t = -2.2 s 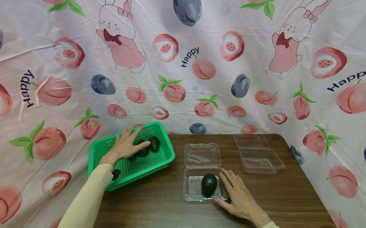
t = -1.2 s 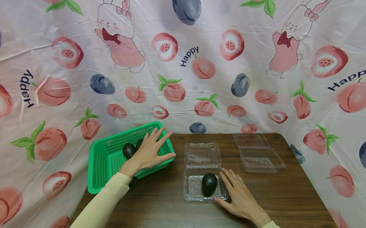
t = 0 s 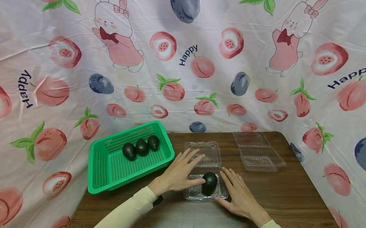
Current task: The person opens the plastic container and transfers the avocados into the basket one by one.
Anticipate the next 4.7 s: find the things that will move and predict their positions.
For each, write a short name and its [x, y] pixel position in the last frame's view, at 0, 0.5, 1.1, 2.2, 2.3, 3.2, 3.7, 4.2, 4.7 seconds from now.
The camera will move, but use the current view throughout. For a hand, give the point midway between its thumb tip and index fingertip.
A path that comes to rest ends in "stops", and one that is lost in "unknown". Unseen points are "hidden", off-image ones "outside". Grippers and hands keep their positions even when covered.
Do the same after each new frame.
left hand: [199, 166] [206, 173] [209, 178] [212, 182] [211, 182] [209, 181] [208, 181] [208, 179] [206, 176]

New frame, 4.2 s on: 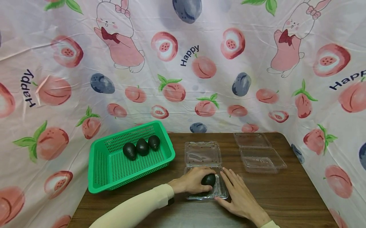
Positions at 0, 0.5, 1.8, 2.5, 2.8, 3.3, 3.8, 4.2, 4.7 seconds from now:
dark green avocado: [208, 181] [207, 179] [198, 173] [193, 169] [190, 165] [184, 160] [175, 154] [167, 150] [155, 145]
left hand: [208, 179] [206, 177] [199, 171] [193, 166] [190, 163] [182, 157] [174, 151] [165, 146] [153, 141]

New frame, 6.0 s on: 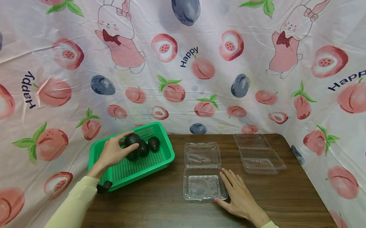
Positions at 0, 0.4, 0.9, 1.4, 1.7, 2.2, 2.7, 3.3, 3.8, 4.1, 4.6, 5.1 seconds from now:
dark green avocado: [133, 142] [127, 142] [122, 142] [118, 143] [116, 144] [115, 145] [115, 147] [115, 149] [115, 151] [115, 152] stops
left hand: [131, 138] [126, 137] [120, 137] [116, 137] [115, 139] [113, 140] [113, 142] [113, 143] [112, 145] [112, 146] [114, 147] [113, 149]

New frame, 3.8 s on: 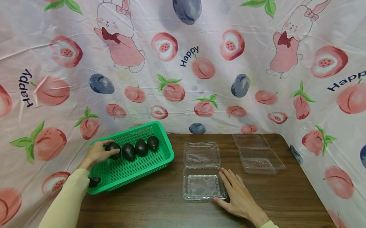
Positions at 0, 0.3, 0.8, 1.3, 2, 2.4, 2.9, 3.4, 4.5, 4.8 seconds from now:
left hand: [111, 145] [111, 145] [113, 147] [111, 148] [113, 150] [113, 151] [114, 152] [114, 152] [116, 148] [117, 144]

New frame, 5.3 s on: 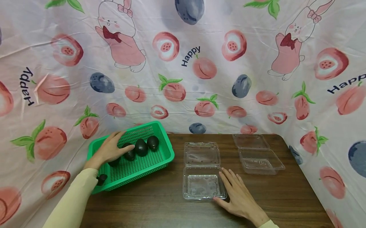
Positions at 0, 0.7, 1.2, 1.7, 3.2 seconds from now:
left hand: [125, 138] [139, 139] [152, 144] [166, 153] [179, 166]

